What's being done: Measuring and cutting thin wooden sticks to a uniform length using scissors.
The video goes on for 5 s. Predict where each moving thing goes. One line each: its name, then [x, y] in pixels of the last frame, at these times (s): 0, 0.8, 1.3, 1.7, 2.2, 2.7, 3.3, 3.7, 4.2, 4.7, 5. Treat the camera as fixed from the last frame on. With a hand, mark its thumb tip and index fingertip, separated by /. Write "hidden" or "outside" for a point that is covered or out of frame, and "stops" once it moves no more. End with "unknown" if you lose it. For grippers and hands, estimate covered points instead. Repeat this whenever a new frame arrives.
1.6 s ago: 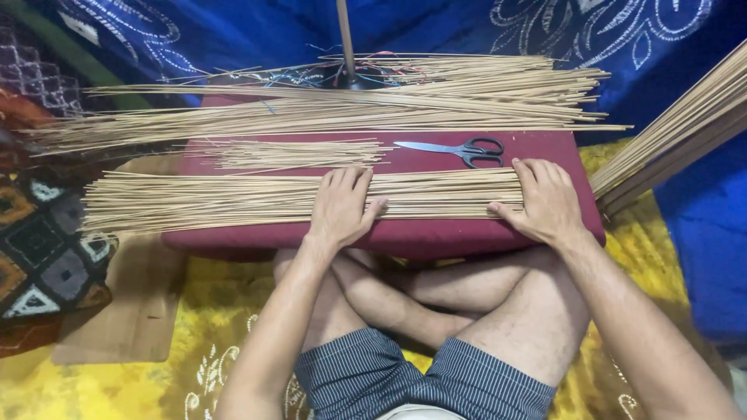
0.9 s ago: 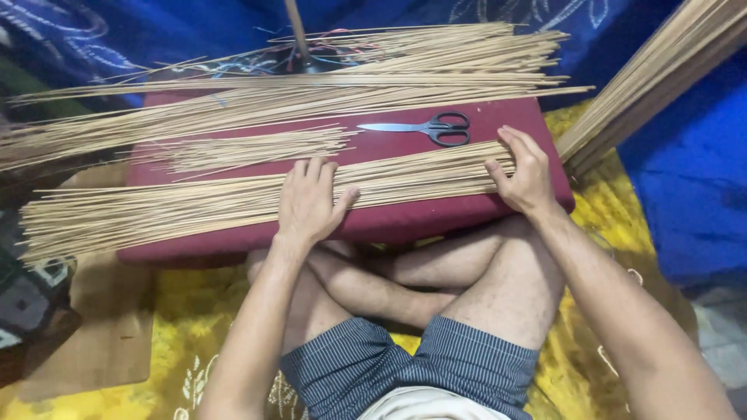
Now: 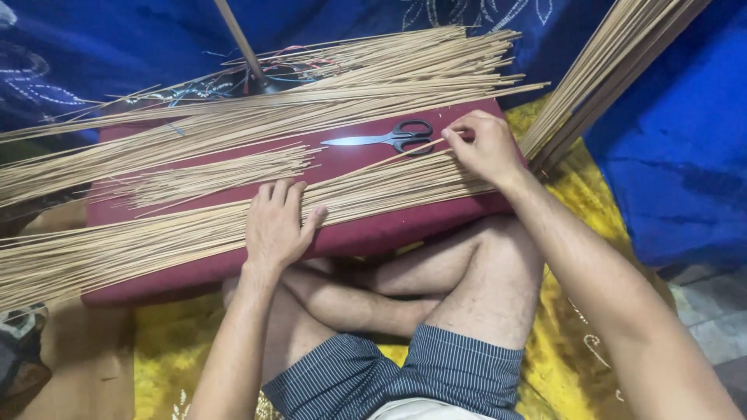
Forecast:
long thin wooden stick: hidden hidden hidden hidden hidden hidden [293, 107] [279, 110] [244, 203] [210, 220] [220, 195]
left hand: [324, 209]/[305, 185] [323, 211]/[303, 189] [322, 212]/[302, 189] [316, 210]/[299, 184] [314, 209]/[297, 181] [267, 157]/[263, 152] [272, 133]/[266, 136] [262, 132]/[265, 122] [319, 174]/[320, 173] [327, 185]/[332, 183] [347, 163]/[353, 165]
right hand: [448, 136]/[450, 133] [431, 142]/[440, 136] [454, 173]/[459, 145] [453, 181]/[463, 145] [458, 177]/[463, 143] [373, 134]/[372, 127] [340, 121]/[342, 118] [348, 112]/[349, 106] [375, 159]/[369, 154] [433, 163]/[427, 157] [476, 139]/[471, 132]

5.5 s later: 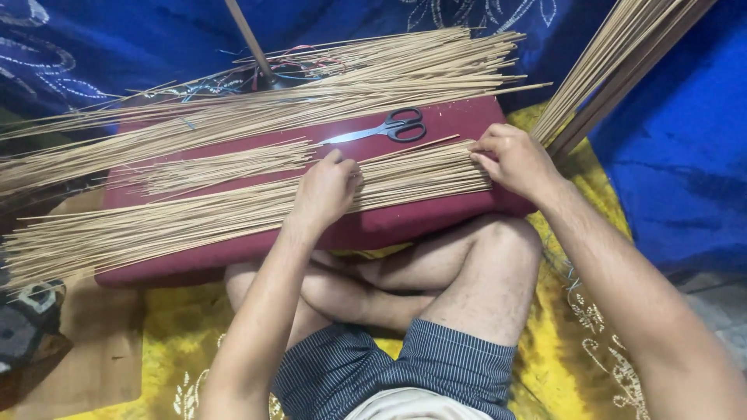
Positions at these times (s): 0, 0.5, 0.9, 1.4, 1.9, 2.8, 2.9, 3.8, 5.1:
long thin wooden stick: [222, 202] [220, 204] [219, 203] [220, 221] [218, 223] [209, 238] [213, 240] [244, 234] [360, 215]
left hand: [354, 181]/[353, 176] [354, 181]/[351, 175] [332, 188]/[334, 181] [336, 196]/[337, 208] [331, 204]/[335, 213] [345, 210]/[344, 214] [353, 208]/[353, 213] [331, 212]/[332, 220] [322, 216]/[325, 225]
right hand: [479, 161]/[476, 154] [475, 161]/[473, 153] [472, 157]/[472, 141] [457, 161]/[480, 140] [468, 157]/[480, 143] [458, 163]/[477, 123] [409, 199]/[407, 166] [384, 219]/[376, 214] [371, 227]/[365, 221]

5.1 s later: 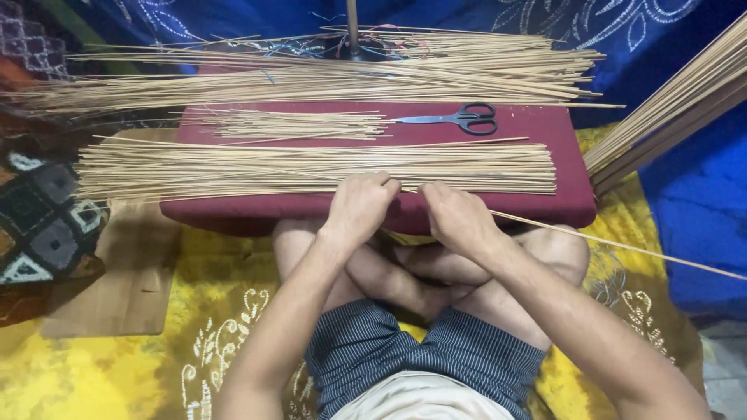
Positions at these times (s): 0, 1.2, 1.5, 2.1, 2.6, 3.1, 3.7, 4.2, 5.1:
black-handled scissors: [454, 118] [454, 118] [454, 118] [454, 118] [454, 118] [459, 118] [413, 129] [385, 135] [373, 142]
long thin wooden stick: [426, 192] [406, 196] [437, 194] [412, 197] [422, 207] [411, 206] [420, 216] stops
left hand: [391, 186]/[390, 195] [359, 177]/[359, 181] [349, 166]/[350, 156] [348, 147]/[359, 132] [340, 144]/[348, 135] [351, 160]/[359, 148] [358, 164]/[362, 147] [356, 165]/[362, 148] [361, 167]/[369, 148]
right hand: [433, 206]/[427, 200] [432, 206]/[419, 201] [432, 188]/[424, 187] [422, 198]/[414, 204] [428, 205]/[422, 213] [486, 129]/[484, 111] [419, 160]/[450, 140] [396, 158]/[431, 143] [403, 144]/[415, 137]

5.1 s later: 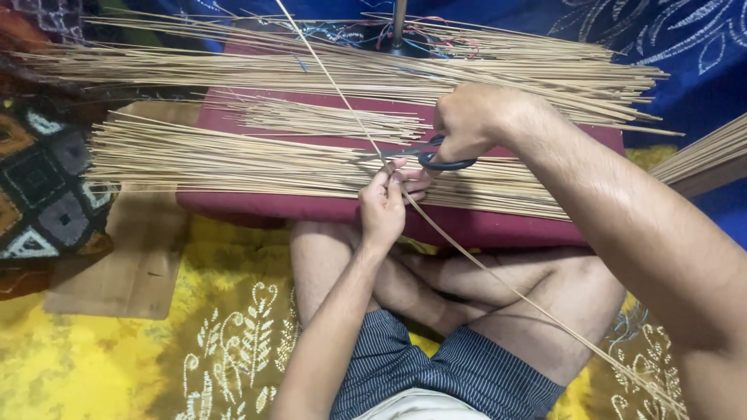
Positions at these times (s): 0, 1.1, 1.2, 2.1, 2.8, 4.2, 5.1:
black-handled scissors: [413, 153] [413, 155] [410, 155] [455, 119] [490, 129] stops
long thin wooden stick: [449, 239] [442, 252] [442, 252] [483, 302] [485, 305] [615, 229] [478, 191]
left hand: [394, 176]/[405, 156] [402, 181]/[411, 167] [401, 181]/[411, 168] [402, 178]/[409, 168] [392, 176]/[405, 168] [434, 196]/[442, 177] [435, 195]/[440, 194]
right hand: [447, 160]/[458, 151] [433, 173]/[474, 152] [437, 166]/[464, 153] [462, 153]/[494, 127] [512, 137]/[512, 126] [460, 204]/[451, 202] [473, 201]/[466, 200]

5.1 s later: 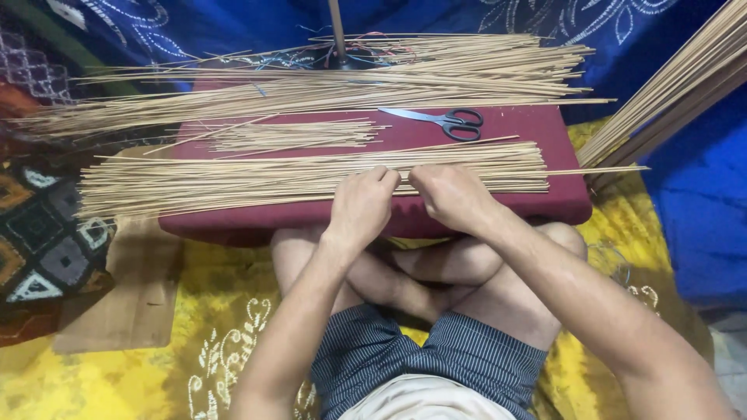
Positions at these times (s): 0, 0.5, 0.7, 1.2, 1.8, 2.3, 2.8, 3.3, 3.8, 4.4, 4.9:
long thin wooden stick: [426, 176] [334, 190] [312, 184] [315, 168] [318, 168] hidden hidden hidden hidden hidden hidden
left hand: [387, 185]/[392, 184] [381, 192]/[386, 175] [359, 180]/[367, 178] [378, 160]/[379, 161] [379, 175]/[381, 164] [385, 163]/[375, 144] [393, 168]/[384, 153] [399, 172]/[391, 146] [389, 174]/[380, 151] [264, 160]/[260, 156] [247, 158]/[249, 157]
right hand: [423, 185]/[417, 186] [442, 181]/[438, 179] [478, 171]/[477, 170] [548, 150]/[544, 141] [544, 159]/[540, 150] [527, 151]/[533, 131] [544, 139]/[525, 126] [528, 151]/[523, 144] [538, 145]/[523, 144] [389, 129]/[389, 121] [275, 122]/[272, 119]

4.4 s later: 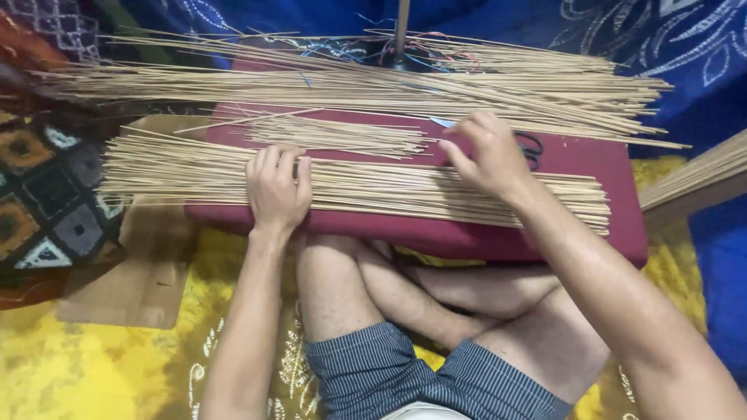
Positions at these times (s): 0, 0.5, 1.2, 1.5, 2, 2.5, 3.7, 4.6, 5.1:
short thin wooden stick: [249, 119] [248, 118] [286, 111] [294, 122] hidden hidden hidden hidden hidden
long thin wooden stick: hidden hidden hidden hidden hidden hidden [393, 67] [351, 188] [328, 208]
left hand: [309, 158]/[305, 152] [292, 154]/[294, 152] [288, 153]/[291, 149] [297, 160]/[301, 153] [299, 157]/[304, 153] [301, 158]/[305, 153] [366, 136]/[367, 132] [382, 192]/[384, 192] [459, 213]/[457, 213]
right hand: [446, 145]/[447, 136] [321, 115]/[318, 111] [345, 119]/[353, 118] [354, 139]/[358, 126] [331, 149]/[335, 116] [336, 148]/[339, 122] [458, 96]/[462, 92] [516, 200]/[515, 197] [499, 217]/[502, 216]

